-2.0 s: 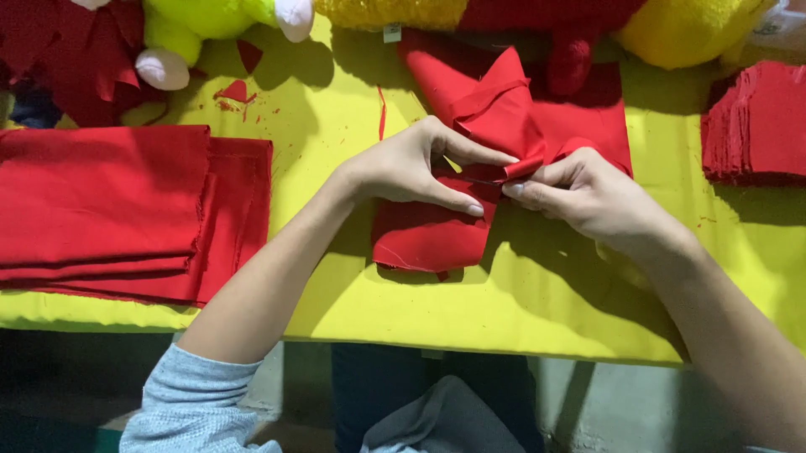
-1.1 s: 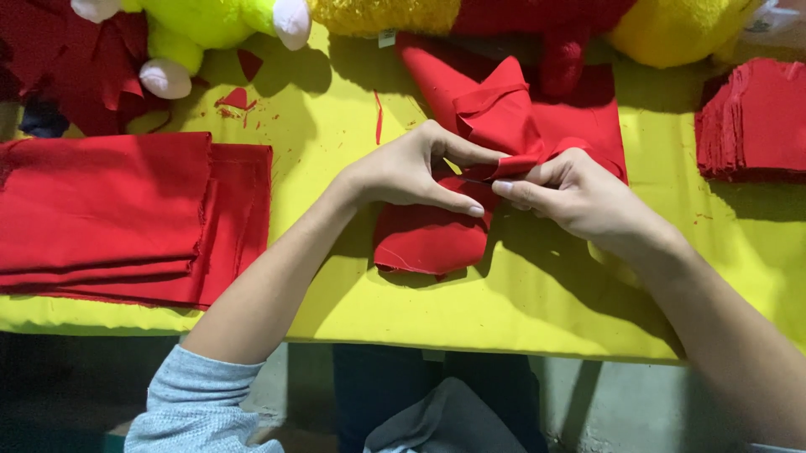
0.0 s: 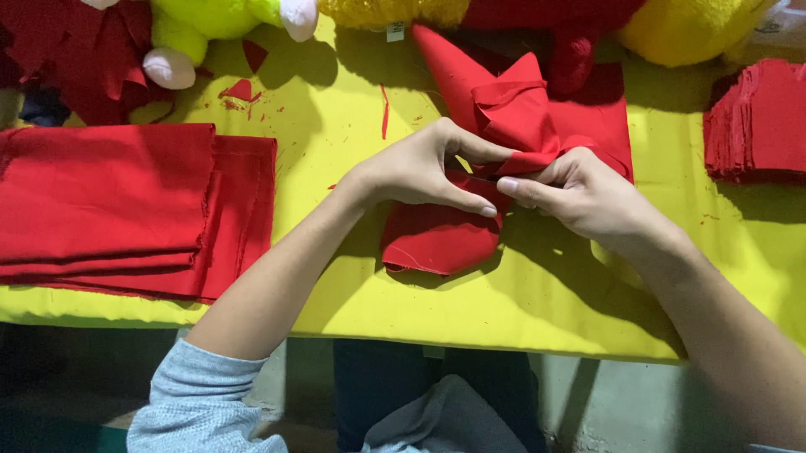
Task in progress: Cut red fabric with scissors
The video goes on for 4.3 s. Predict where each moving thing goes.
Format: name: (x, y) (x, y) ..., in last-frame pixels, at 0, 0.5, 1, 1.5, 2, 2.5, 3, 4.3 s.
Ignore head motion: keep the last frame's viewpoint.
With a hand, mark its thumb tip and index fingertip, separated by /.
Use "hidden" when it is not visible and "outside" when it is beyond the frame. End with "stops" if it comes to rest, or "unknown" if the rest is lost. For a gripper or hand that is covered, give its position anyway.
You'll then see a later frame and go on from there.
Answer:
sewn red fabric piece: (494, 157) (499, 159) (501, 154) (486, 146) (487, 116) (494, 117) stops
small thread snip scissors: (495, 179) (493, 181) (491, 177) (508, 146) (514, 130) (512, 137) (515, 132) (519, 127)
left hand: (490, 217)/(525, 155) (492, 220)/(527, 157) (498, 216)/(530, 152) (447, 192)/(486, 92) (443, 104)/(446, 18) (476, 110)/(466, 41) (493, 126)/(482, 61) (500, 127)/(489, 131)
right hand: (507, 190)/(528, 219) (502, 195)/(523, 224) (494, 191)/(500, 214) (520, 148)/(519, 178) (528, 145)/(519, 129) (523, 149)/(512, 132) (525, 136)/(539, 185) (527, 134)/(512, 118)

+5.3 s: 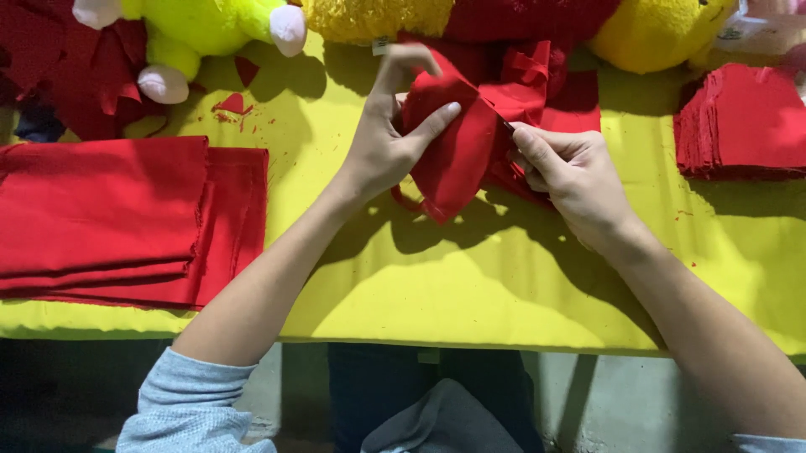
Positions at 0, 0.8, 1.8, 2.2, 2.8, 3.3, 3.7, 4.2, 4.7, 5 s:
small thread snip scissors: (509, 127) (495, 142) stops
left hand: (457, 106)/(436, 77) (473, 146)/(473, 112) (475, 154)/(477, 108) (476, 152)/(477, 105) (476, 151)/(478, 105) (481, 153)/(483, 108) (479, 151)/(482, 103) (479, 152)/(483, 101) (480, 156)/(485, 106) (480, 160)/(485, 109)
right hand: (518, 133)/(496, 146) (507, 149)/(490, 140) (506, 148)/(489, 139) (504, 148)/(488, 141) (506, 149)/(489, 146) (502, 147)/(485, 142) (502, 150)/(485, 142) (504, 150)/(486, 141) (502, 146)/(483, 140) (500, 146)/(481, 139)

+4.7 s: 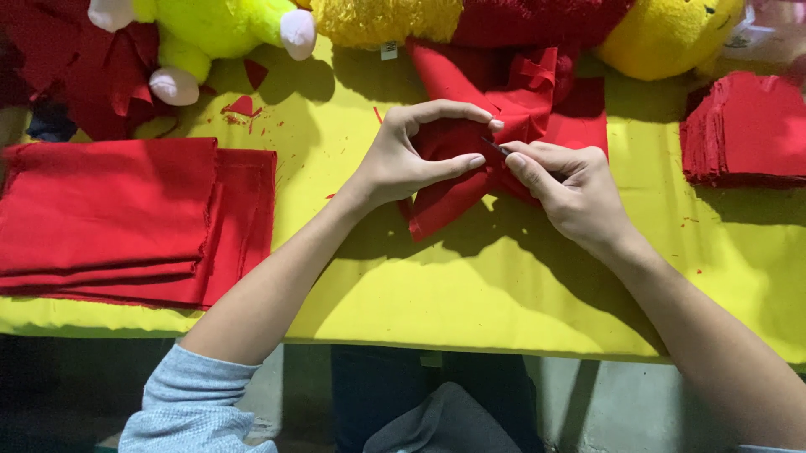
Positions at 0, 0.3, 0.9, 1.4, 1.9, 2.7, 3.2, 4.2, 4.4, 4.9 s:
left hand: (489, 162)/(494, 112) (488, 165)/(494, 115) (492, 166)/(498, 113) (496, 167)/(504, 108) (493, 173)/(505, 108) (466, 124)/(462, 86) (478, 147)/(481, 96) (485, 154)/(490, 99) stops

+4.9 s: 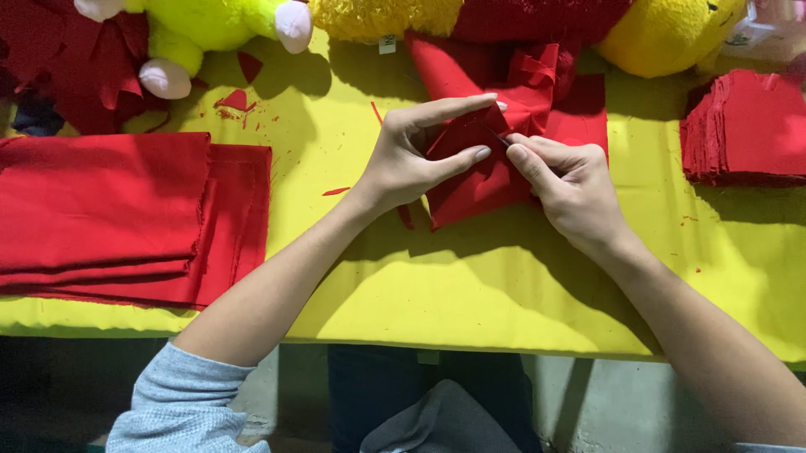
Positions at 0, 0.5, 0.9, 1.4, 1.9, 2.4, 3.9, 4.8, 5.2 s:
small thread snip scissors: (504, 141) (503, 140) (504, 139) (516, 128) (513, 125) (507, 136) (507, 143) stops
left hand: (487, 151)/(491, 92) (491, 156)/(496, 96) (491, 155)/(495, 95) (483, 147)/(483, 71) (454, 105)/(457, 92) (474, 141)/(475, 117) (479, 165)/(491, 114) stops
right hand: (513, 149)/(498, 136) (509, 148)/(493, 137) (502, 141)/(485, 135) (523, 136)/(504, 138) (524, 139)/(507, 125) (522, 138)/(505, 164) (524, 159)/(506, 152) stops

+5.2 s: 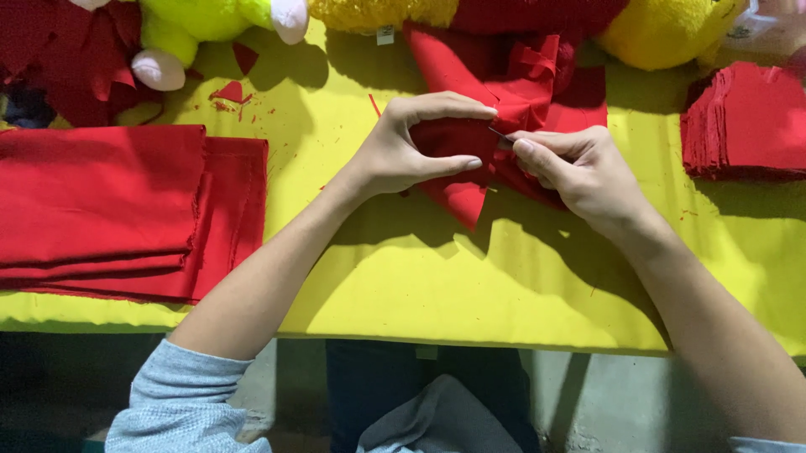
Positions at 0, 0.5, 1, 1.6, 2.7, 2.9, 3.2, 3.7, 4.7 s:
sewn red fabric piece: (484, 130) (484, 126) (487, 140) (497, 105) (490, 109) (489, 109) (496, 117) stops
small thread snip scissors: (506, 138) (513, 126) (536, 158) (585, 106) (514, 125) (515, 131) (515, 143) stops
left hand: (481, 164)/(494, 113) (467, 124)/(474, 83) (497, 171)/(505, 93) (459, 103)/(412, 16) (475, 111)/(471, 76) (479, 122)/(478, 74) (486, 139)/(487, 82) stops
right hand: (524, 151)/(505, 141) (530, 134)/(505, 148) (502, 159)/(505, 160) (548, 113)/(556, 140) (534, 129)/(503, 153) (529, 132)/(493, 148) (520, 141)/(556, 187) (520, 142)/(552, 187) (518, 147)/(528, 178)

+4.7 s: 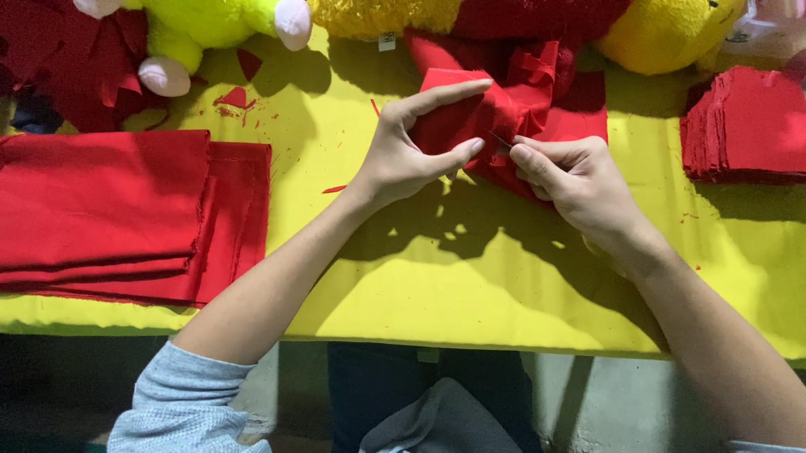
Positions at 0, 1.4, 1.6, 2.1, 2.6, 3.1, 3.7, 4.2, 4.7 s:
left hand: (482, 143)/(484, 84) (488, 145)/(490, 85) (488, 144)/(490, 83) (490, 148)/(493, 85) (495, 148)/(492, 87) (471, 112)/(469, 49) (475, 129)/(468, 72) (478, 130)/(469, 74) (480, 127)/(466, 80)
right hand: (516, 149)/(525, 180) (514, 150)/(533, 188) (515, 149)/(534, 187) (515, 148)/(541, 188) (515, 149)/(530, 190) (521, 142)/(548, 185) (513, 149)/(503, 170) (509, 153)/(509, 182) (510, 149)/(526, 187)

